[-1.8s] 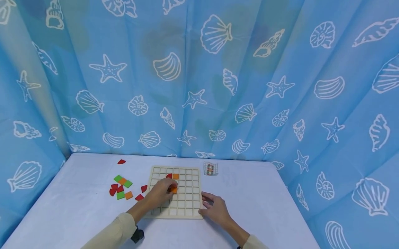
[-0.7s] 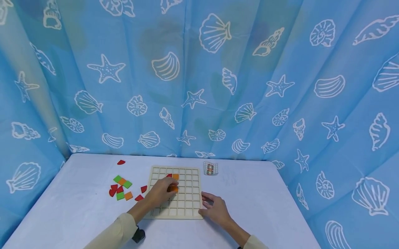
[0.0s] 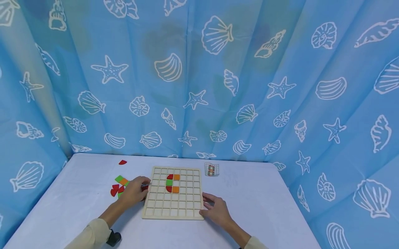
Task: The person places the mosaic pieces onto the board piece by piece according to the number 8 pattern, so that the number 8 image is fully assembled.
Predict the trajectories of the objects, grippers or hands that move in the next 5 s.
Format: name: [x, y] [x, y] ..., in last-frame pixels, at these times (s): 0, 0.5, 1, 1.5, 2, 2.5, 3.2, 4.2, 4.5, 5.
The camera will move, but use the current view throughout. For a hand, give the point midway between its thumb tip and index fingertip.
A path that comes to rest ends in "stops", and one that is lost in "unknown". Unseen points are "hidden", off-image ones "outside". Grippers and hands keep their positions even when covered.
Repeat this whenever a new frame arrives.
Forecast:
red quarter-circle tile: [145, 187] [143, 188] [144, 188] [153, 185] [171, 188] [182, 189] stops
left hand: [155, 184] [153, 184] [152, 186] [162, 183] [178, 185] [189, 186] [190, 185] [145, 178] [136, 181] [138, 179]

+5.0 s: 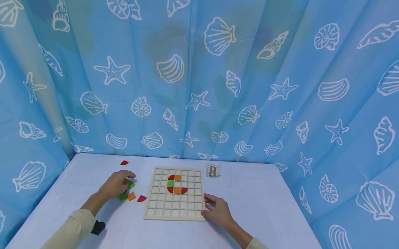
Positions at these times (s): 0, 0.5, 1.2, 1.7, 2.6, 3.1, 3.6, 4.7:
green square tile: [131, 185] [136, 182] [148, 182] [165, 182] [181, 183] [185, 183] stops
left hand: [139, 180] [145, 181] [156, 178] [172, 179] [188, 180] [191, 180] [191, 180] [142, 161]

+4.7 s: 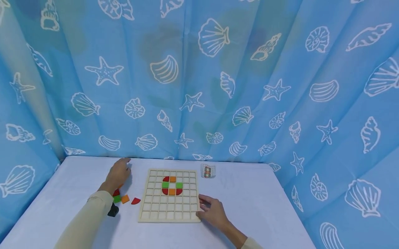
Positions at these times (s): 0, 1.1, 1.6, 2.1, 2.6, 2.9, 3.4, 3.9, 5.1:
red quarter-circle tile: hidden [124, 172] [126, 174] [132, 176] [140, 175] [151, 175] [168, 178] [179, 178] [180, 179]
left hand: [136, 163] [133, 171] [134, 174] [142, 173] [149, 172] [159, 172] [177, 175] [186, 174] [185, 174]

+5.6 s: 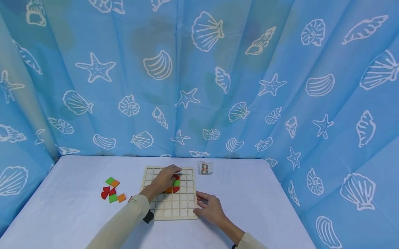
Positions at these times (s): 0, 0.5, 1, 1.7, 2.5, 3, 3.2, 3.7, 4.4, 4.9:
orange square tile: [115, 183] [115, 183] [115, 183] [119, 184] [123, 185] [125, 184] [129, 183] [147, 186] [164, 194] [167, 195]
left hand: [183, 172] [181, 172] [158, 170] [129, 181] [133, 181] [134, 180] [137, 180] [156, 182] [171, 189] [174, 191]

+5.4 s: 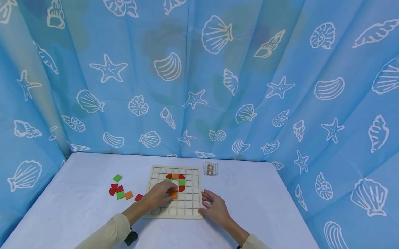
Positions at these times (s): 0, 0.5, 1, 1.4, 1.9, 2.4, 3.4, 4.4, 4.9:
red quarter-circle tile: [115, 185] [115, 185] [115, 185] [115, 185] [115, 185] [116, 184] [149, 191] [167, 195] [167, 196]
left hand: [181, 190] [180, 191] [155, 185] [128, 183] [125, 183] [125, 183] [158, 187] [175, 191] [175, 192]

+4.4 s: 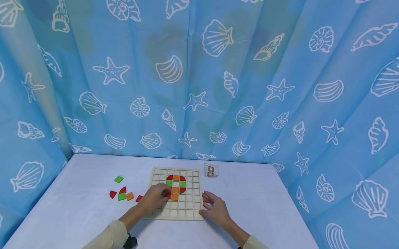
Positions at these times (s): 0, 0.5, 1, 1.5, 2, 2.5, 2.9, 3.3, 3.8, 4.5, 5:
green square tile: [118, 179] [118, 179] [118, 179] [118, 179] [119, 178] [119, 181] [134, 185] [150, 189] [163, 201] [167, 204] [167, 205]
left hand: [176, 193] [176, 193] [163, 188] [132, 177] [129, 176] [129, 178] [142, 180] [158, 185] [171, 198] stops

